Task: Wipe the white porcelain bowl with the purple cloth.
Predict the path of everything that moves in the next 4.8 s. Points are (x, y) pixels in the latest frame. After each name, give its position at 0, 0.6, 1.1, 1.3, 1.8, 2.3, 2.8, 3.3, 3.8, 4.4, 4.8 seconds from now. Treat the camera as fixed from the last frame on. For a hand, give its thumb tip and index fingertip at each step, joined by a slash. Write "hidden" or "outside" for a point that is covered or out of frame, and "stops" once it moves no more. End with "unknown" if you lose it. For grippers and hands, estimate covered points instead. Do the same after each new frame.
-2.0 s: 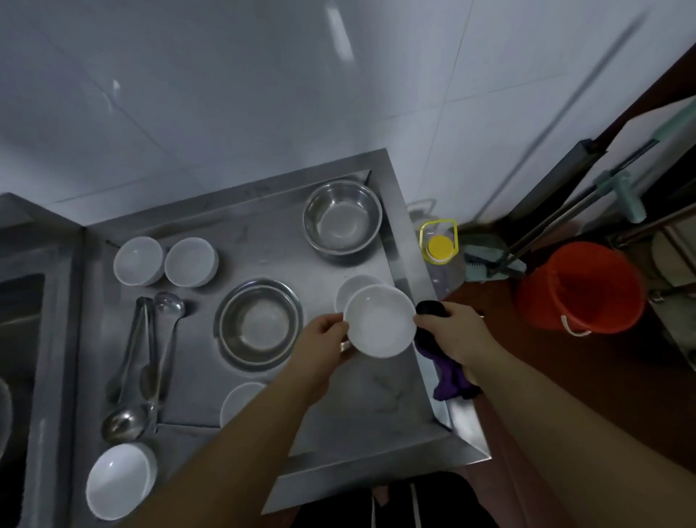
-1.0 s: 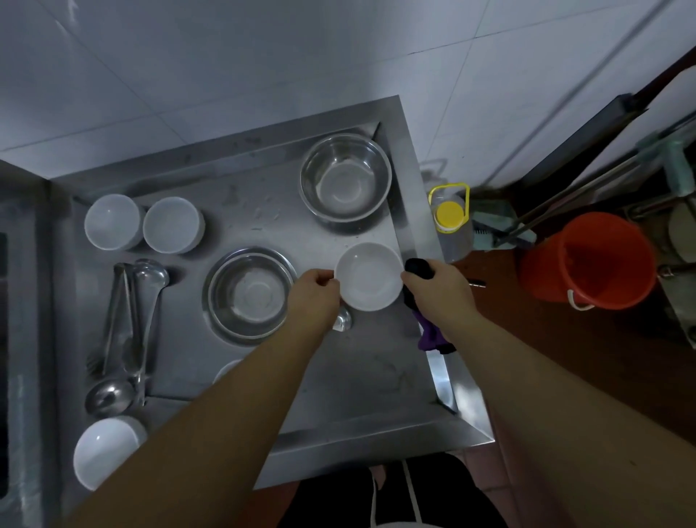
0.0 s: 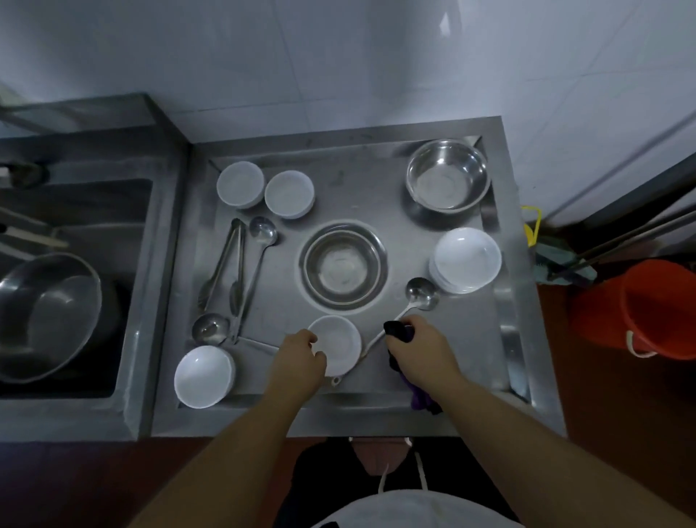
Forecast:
white porcelain bowl: (334, 345) (342, 348) (333, 318) (322, 300) (282, 249) (196, 210) (148, 237) (158, 215) (207, 226) (254, 227) (294, 197)
purple and black cloth: (411, 370) (353, 373) (351, 341) (326, 302) (219, 294) (112, 235) outside (59, 265) (140, 340) (256, 365) (281, 327)
left hand: (318, 352)/(313, 339) (309, 340)/(311, 335) (309, 333)/(312, 329) (304, 320)/(314, 306) (186, 247)/(279, 246) outside/(168, 187) outside/(107, 214) outside/(110, 177) outside/(171, 176) (198, 345)/(162, 124) (173, 222)/(252, 236)
right hand: (391, 336)/(394, 333) (343, 333)/(361, 332) (342, 307)/(355, 295) (306, 300)/(320, 268) (203, 326)/(185, 223) (109, 232)/(56, 166) outside outside (78, 153)/(1, 157) (121, 163)/(160, 194) (235, 144)/(233, 171)

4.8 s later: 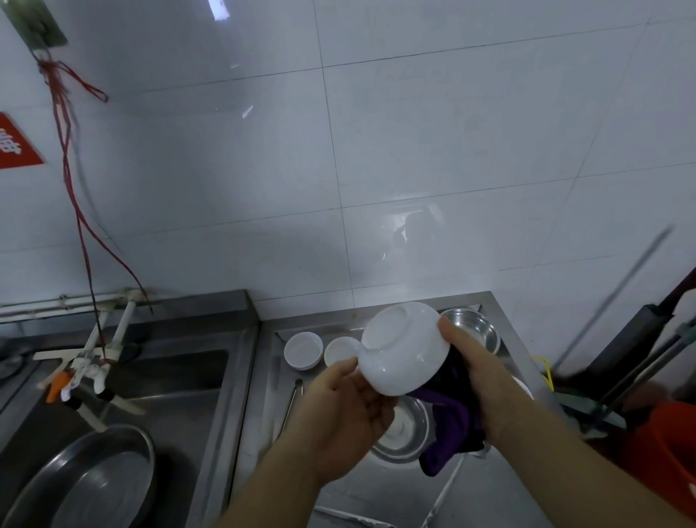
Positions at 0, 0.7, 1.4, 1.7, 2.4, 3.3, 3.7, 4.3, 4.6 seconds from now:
white porcelain bowl: (402, 347) (372, 345) (390, 358) (370, 337) (362, 336) (373, 360) (379, 357) (434, 373) (455, 407)
purple and black cloth: (448, 409) (450, 340) (436, 336) (429, 370) (367, 374) (412, 348) (419, 353) (501, 451) (512, 487)
left hand: (362, 361)/(395, 369) (364, 344)/(373, 331) (363, 364)/(380, 348) (343, 337)/(357, 324) (345, 341)/(364, 344) (344, 355)/(359, 343) (359, 354)/(383, 357) (450, 411)/(453, 400) (422, 394)/(427, 373)
right hand: (430, 320)/(402, 332) (449, 299)/(447, 289) (422, 292)/(419, 278) (422, 318)/(427, 309) (365, 400)/(352, 375) (409, 347)/(405, 323) (419, 339)/(414, 319) (461, 363)/(437, 390) (484, 394)/(456, 417)

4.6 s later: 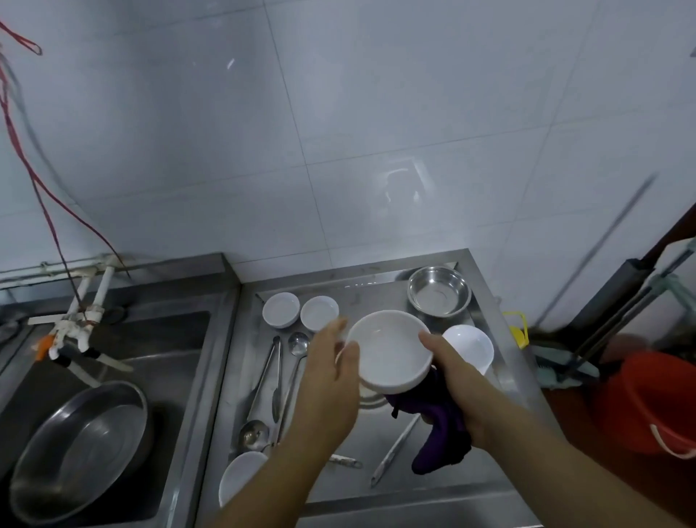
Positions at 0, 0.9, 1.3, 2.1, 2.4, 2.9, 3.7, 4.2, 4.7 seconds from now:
white porcelain bowl: (388, 351) (450, 441) (485, 431) (480, 427) stops
white porcelain bowl: (241, 477) (241, 477) (241, 477) (241, 477) (241, 477) (241, 477) (249, 484) (255, 480) (249, 420)
purple and black cloth: (435, 419) (507, 510) (538, 479) (528, 467) (537, 461) (418, 428) (304, 476) (303, 478) (260, 422)
left hand: (352, 339)/(360, 320) (418, 421)/(425, 419) (458, 420)/(463, 418) (456, 422)/(458, 419) (449, 421)/(442, 414) (343, 445)/(339, 431) (229, 478)/(231, 470) (234, 478)/(233, 486) (232, 430)/(240, 427)
right hand: (414, 338)/(396, 362) (489, 453)/(492, 450) (515, 435)/(522, 429) (515, 427)/(513, 424) (523, 424)/(521, 418) (405, 414)/(409, 396) (295, 462)/(304, 453) (294, 459)/(310, 449) (244, 410)/(257, 397)

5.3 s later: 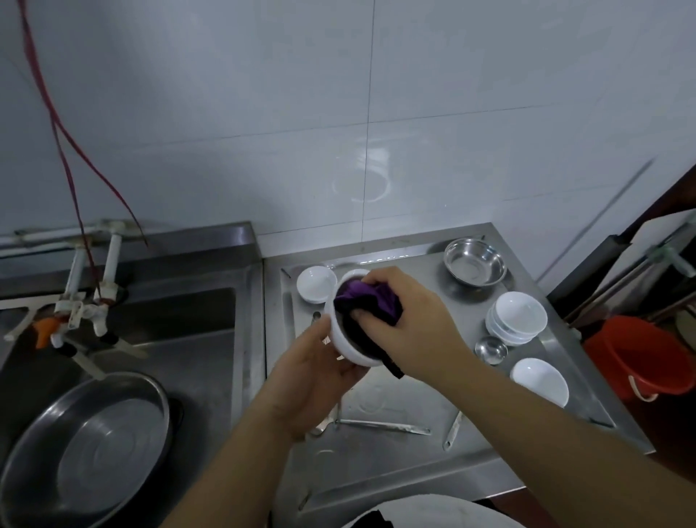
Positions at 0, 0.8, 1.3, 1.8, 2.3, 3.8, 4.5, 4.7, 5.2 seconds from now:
white porcelain bowl: (355, 318) (331, 300) (334, 318) (324, 302) (321, 315) (325, 292) (364, 328) (360, 311) (337, 264)
purple and black cloth: (370, 312) (355, 305) (368, 356) (349, 314) (345, 305) (427, 356) (376, 262) (402, 296) (385, 339)
left hand: (336, 310)/(361, 311) (327, 284)/(346, 280) (327, 305)/(370, 292) (314, 291)/(337, 275) (318, 307)/(331, 281) (315, 294)/(323, 278) (351, 338)/(364, 323) (339, 318)/(352, 300) (322, 270)/(328, 255)
right hand: (357, 315)/(362, 284) (347, 299)/(336, 299) (332, 300)/(323, 292) (341, 310)/(316, 301) (331, 301)/(310, 280) (405, 322)/(403, 310) (368, 260)/(357, 232) (388, 247)/(381, 245) (383, 289)/(380, 289)

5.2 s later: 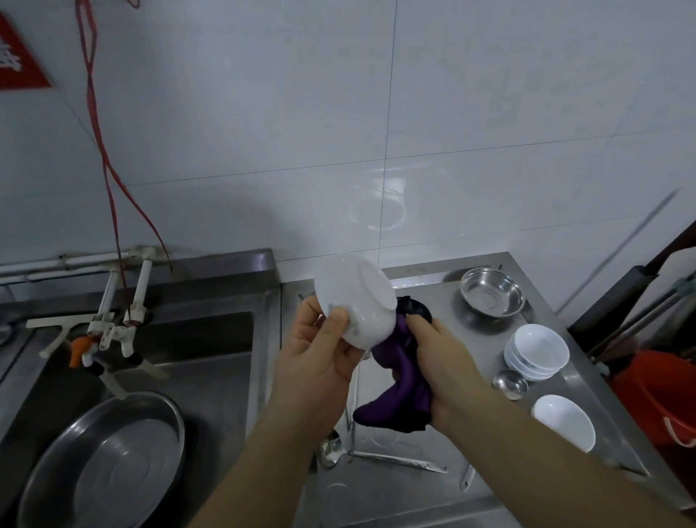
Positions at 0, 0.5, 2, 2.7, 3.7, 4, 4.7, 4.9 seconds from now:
white porcelain bowl: (356, 300) (344, 303) (368, 337) (406, 353) (585, 389) (603, 410) (573, 421) (569, 421)
purple and black cloth: (400, 373) (365, 356) (427, 387) (455, 431) (665, 436) (687, 458) (635, 460) (628, 458)
left hand: (341, 307)/(347, 292) (335, 308)/(345, 308) (375, 361)/(370, 372) (366, 344)/(374, 337) (551, 380)/(556, 373) (570, 401)/(570, 398) (542, 411)/(543, 408) (535, 412)/(539, 409)
right hand: (399, 323)/(396, 323) (352, 365)/(353, 330) (400, 317)/(391, 331) (425, 355)/(413, 373) (635, 394)/(630, 390) (636, 408)/(630, 408) (601, 420)/(596, 420) (597, 420)/(596, 421)

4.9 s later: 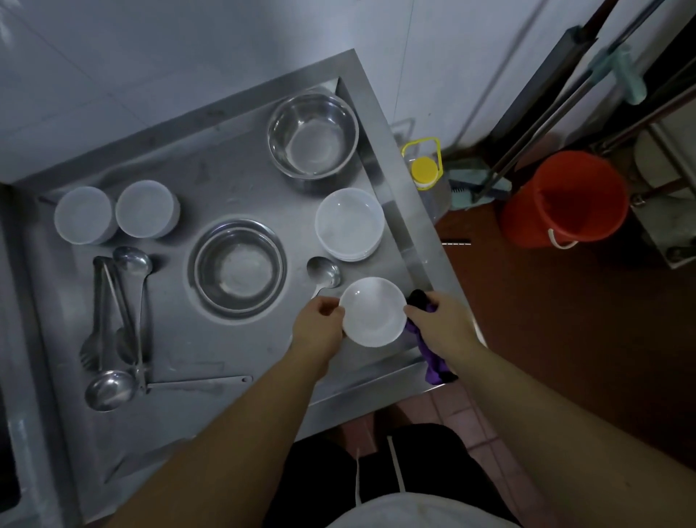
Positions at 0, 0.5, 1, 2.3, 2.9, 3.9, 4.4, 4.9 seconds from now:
white porcelain bowl: (147, 209) (147, 209) (147, 209) (146, 209) (120, 214) outside outside outside
purple and black cloth: (428, 341) (444, 339) (347, 326) (178, 286) (186, 282) outside outside outside
left hand: (338, 308)/(342, 304) (328, 315)/(326, 311) (226, 338)/(227, 331) (128, 225)/(129, 237) (98, 225)/(101, 242) outside outside outside
right hand: (407, 304)/(409, 302) (427, 302)/(430, 308) (321, 294)/(325, 298) (172, 251)/(170, 261) (182, 249)/(180, 254) outside outside outside

